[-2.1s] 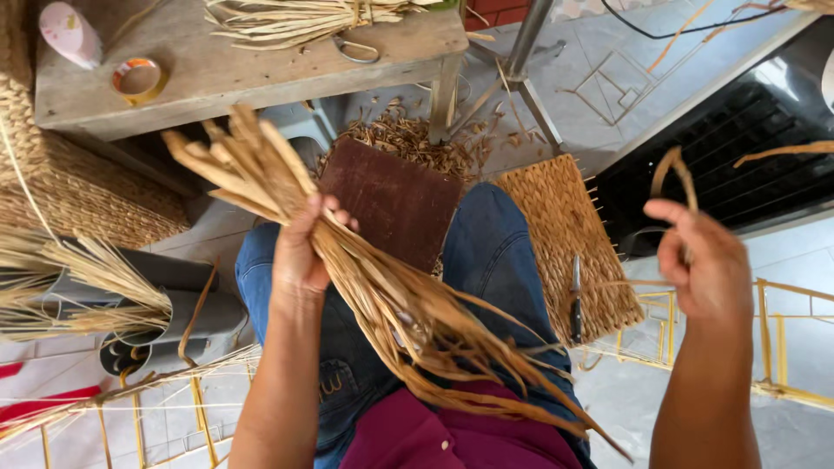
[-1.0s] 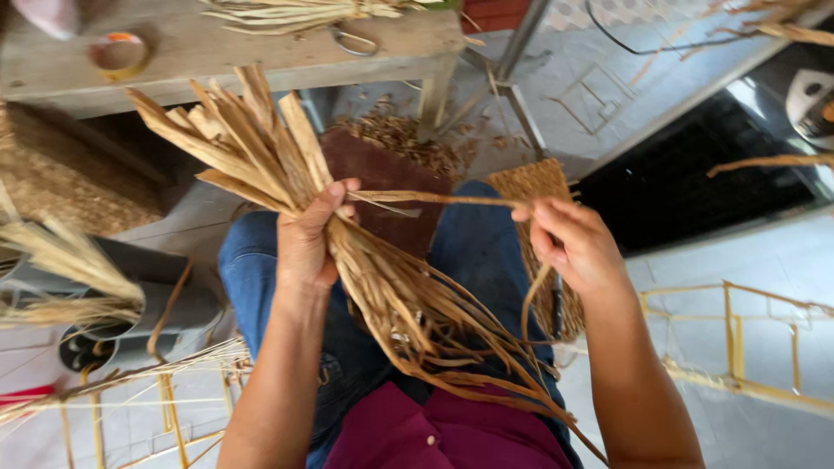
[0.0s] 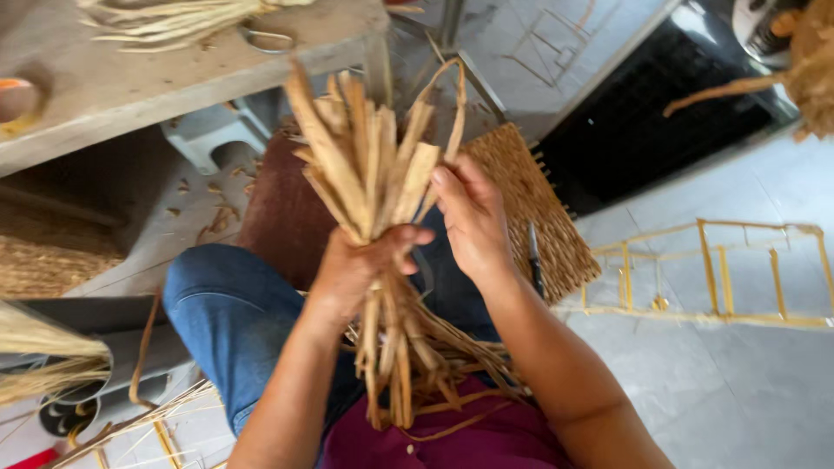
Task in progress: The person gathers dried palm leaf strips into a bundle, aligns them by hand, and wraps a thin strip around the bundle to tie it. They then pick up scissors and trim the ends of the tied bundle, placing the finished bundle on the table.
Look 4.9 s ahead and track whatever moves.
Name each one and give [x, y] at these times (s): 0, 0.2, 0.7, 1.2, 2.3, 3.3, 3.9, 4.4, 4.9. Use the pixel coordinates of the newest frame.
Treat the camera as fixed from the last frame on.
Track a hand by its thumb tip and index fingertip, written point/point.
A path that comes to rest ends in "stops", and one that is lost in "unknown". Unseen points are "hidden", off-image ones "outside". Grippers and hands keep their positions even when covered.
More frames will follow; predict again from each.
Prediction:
large bundle of dried tan leaf strips: [384, 274] [342, 297] [288, 295] [277, 270] [240, 267] [255, 267] [251, 265] [233, 273] [241, 279]
black-handled knife: [534, 258] [534, 258] [534, 258] [536, 251] [142, 62] stops
metal scissors: [263, 39] [263, 39] [263, 39] [263, 39] [240, 38] outside [216, 47] [251, 69] [327, 214]
thin brown leaf strip: [453, 137] [432, 212] [361, 201] [284, 185] [245, 194] [255, 189] [249, 187] [233, 180] [238, 190]
left hand: [409, 236]/[412, 215] [369, 258]/[368, 243] [297, 247]/[295, 234] [268, 212]/[273, 212] [238, 228]/[246, 223] [246, 221]/[250, 216] [245, 224]/[248, 217] [222, 229]/[226, 219] [223, 234]/[225, 223]
right hand: [441, 173]/[430, 161] [480, 168]/[469, 168] [542, 200]/[546, 201] [535, 242]/[546, 241] [262, 46]/[245, 32] outside [272, 67]/[271, 62] [293, 91]/[295, 85] [355, 226]/[329, 227]

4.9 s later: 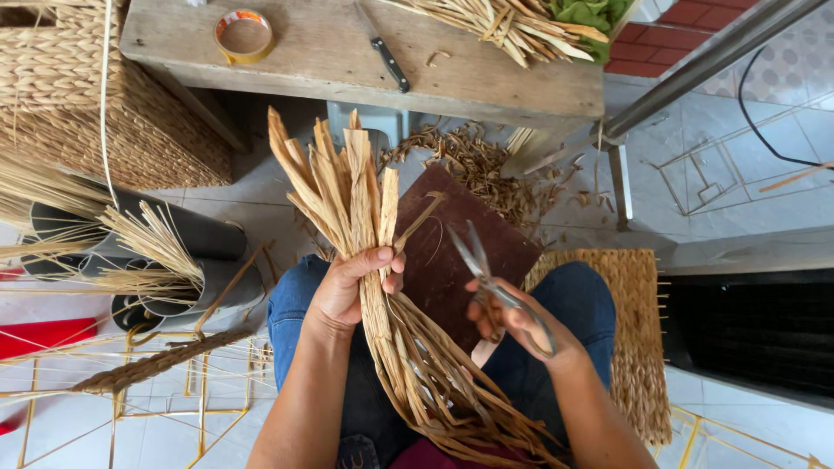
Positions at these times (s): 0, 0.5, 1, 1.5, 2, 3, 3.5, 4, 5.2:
large bundle of dried tan leaf strips: [380, 302] [389, 313] [390, 308] [382, 295] [391, 316] [446, 335] [446, 327] hidden [483, 421]
metal scissors: [487, 283] [515, 252] [497, 175] [479, 75] stops
thin brown leaf strip: [420, 219] [458, 223] [454, 217] [442, 204] [462, 244] hidden hidden hidden hidden
long flat tan leaf strip: hidden hidden hidden hidden hidden hidden [547, 283] outside [556, 377]
left hand: [387, 253]/[390, 241] [416, 266]/[417, 252] [408, 266]/[413, 254] [399, 254]/[402, 240] [416, 280]/[426, 255] [479, 293]/[484, 274] [470, 273]/[477, 260] unknown
right hand: [514, 314]/[469, 285] [524, 273]/[495, 253] [489, 185]/[501, 160] [491, 98]/[485, 75] [513, 226]/[499, 231] [545, 272]/[531, 253] [574, 284]/[564, 280] outside [534, 391]/[526, 380]

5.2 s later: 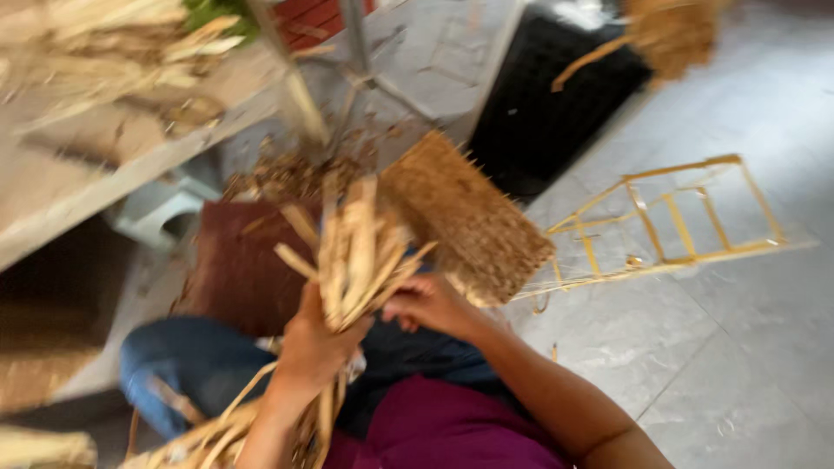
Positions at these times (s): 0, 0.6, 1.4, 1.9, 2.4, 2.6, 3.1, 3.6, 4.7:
large bundle of dried tan leaf strips: [319, 358] [307, 376] [327, 380] [332, 381] [329, 378] [320, 382] [311, 385] [308, 380] [341, 151]
long flat tan leaf strip: [401, 280] [382, 303] [403, 315] [367, 274] [320, 292] [375, 290] [362, 326] [364, 326] [355, 198]
left hand: [368, 319]/[344, 280] [385, 311]/[356, 289] [378, 292]/[384, 288] [383, 294]/[386, 286] [373, 293]/[373, 288] [372, 296]/[365, 292] [360, 302]/[355, 298] [363, 341]/[364, 327] [294, 301]/[266, 249]
right hand: [392, 304]/[385, 301] [408, 330]/[400, 325] [378, 299]/[367, 294] [365, 282]/[358, 276] [385, 299]/[384, 295] [384, 271]/[372, 273] [382, 279]/[376, 272] [390, 275]/[386, 272] [453, 245]/[439, 214]

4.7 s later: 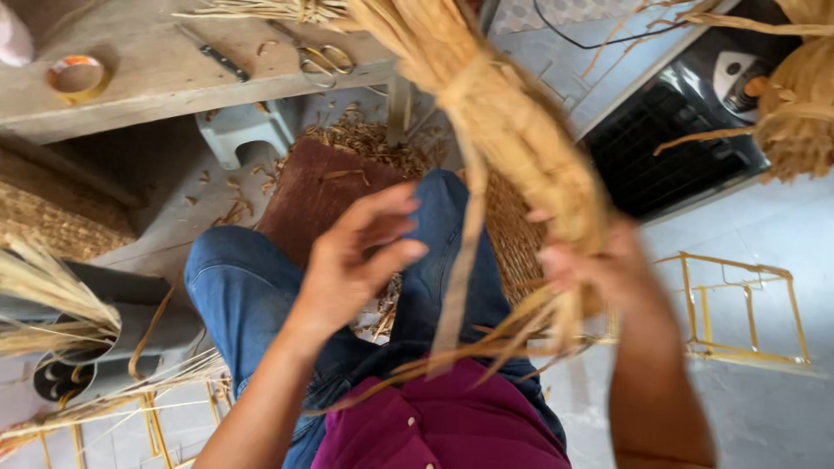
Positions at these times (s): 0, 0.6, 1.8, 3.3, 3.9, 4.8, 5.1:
large bundle of dried tan leaf strips: [515, 137] [536, 239] [446, 114] stops
bundle of straight pale leaf strips: hidden hidden outside outside outside [276, 72] [294, 103]
left hand: [409, 248]/[399, 196] [291, 297]/[291, 279] [340, 176]/[338, 163] [342, 179]/[337, 162] [322, 154]/[315, 143] [328, 124]/[289, 65] [345, 146]/[298, 103]
right hand: [546, 254]/[541, 223] [538, 280]/[556, 254] [410, 85]/[406, 71] [302, 10]/outside outside [330, 168]/[325, 152] [326, 171]/[319, 162]

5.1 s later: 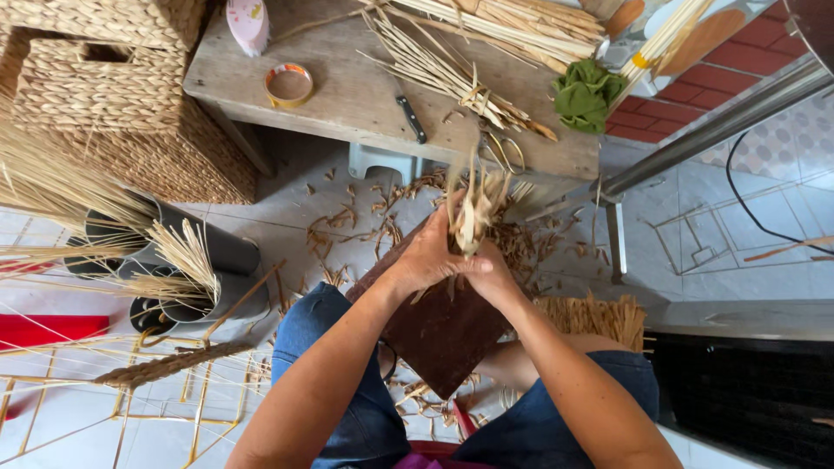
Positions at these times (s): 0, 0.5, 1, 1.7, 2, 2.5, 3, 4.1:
bundle of straight pale leaf strips: [469, 232] [459, 217] [482, 254] [488, 221] [498, 240] [505, 231] [291, 111] [274, 111]
left hand: [488, 268]/[459, 195] [476, 240]/[478, 244] [490, 282]/[483, 285] [491, 253]/[497, 243] [492, 281]/[485, 241] [493, 284]/[491, 267] [358, 168]/[363, 188] [350, 185]/[357, 195]
right hand: [450, 260]/[448, 246] [494, 237]/[490, 221] [602, 196]/[600, 189] [620, 215]/[614, 193] [484, 273]/[483, 236] [502, 234]/[499, 210] [464, 80]/[476, 71] [464, 36]/[475, 43]

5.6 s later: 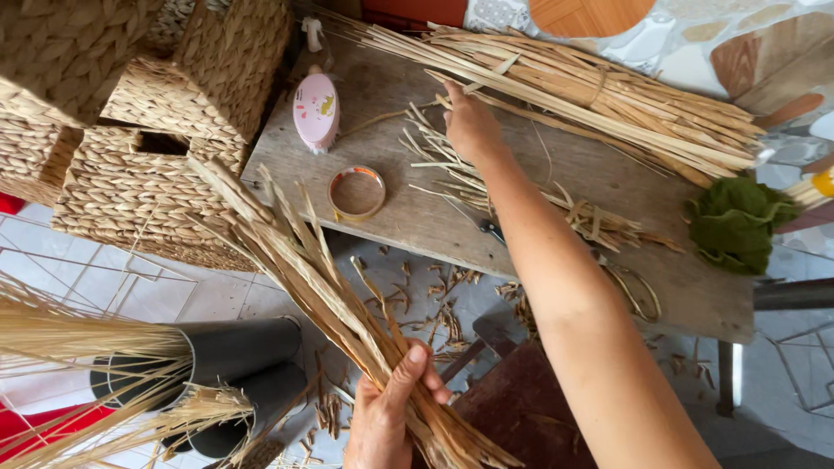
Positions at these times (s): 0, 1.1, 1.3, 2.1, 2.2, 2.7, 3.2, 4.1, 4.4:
bundle of straight pale leaf strips: [345, 319] [312, 335] [334, 328] [350, 326] [349, 326] [351, 320] [356, 318] [393, 315] [430, 310]
few long pale straight strips: [573, 111] [573, 111] [573, 111] [531, 161] [531, 160] [528, 138] [535, 140] stops
pair of loose tan leaf strips: hidden [540, 111] [540, 111] [527, 151] [526, 150] [522, 144] [545, 137] [746, 72] outside
left hand: [416, 350]/[427, 353] [387, 345]/[404, 339] [401, 346]/[423, 353] [419, 352]/[431, 361] [420, 353]/[431, 362] [424, 352]/[435, 362] [426, 355]/[438, 362] [459, 352]/[466, 348] [503, 367]/[508, 354]
right hand: [449, 111]/[446, 79] [453, 278]/[447, 277] [565, 128]/[567, 102] [542, 163]/[553, 155] [539, 163]/[551, 156] [548, 154]/[559, 147] [551, 140]/[560, 129] [747, 35]/[746, 31] outside

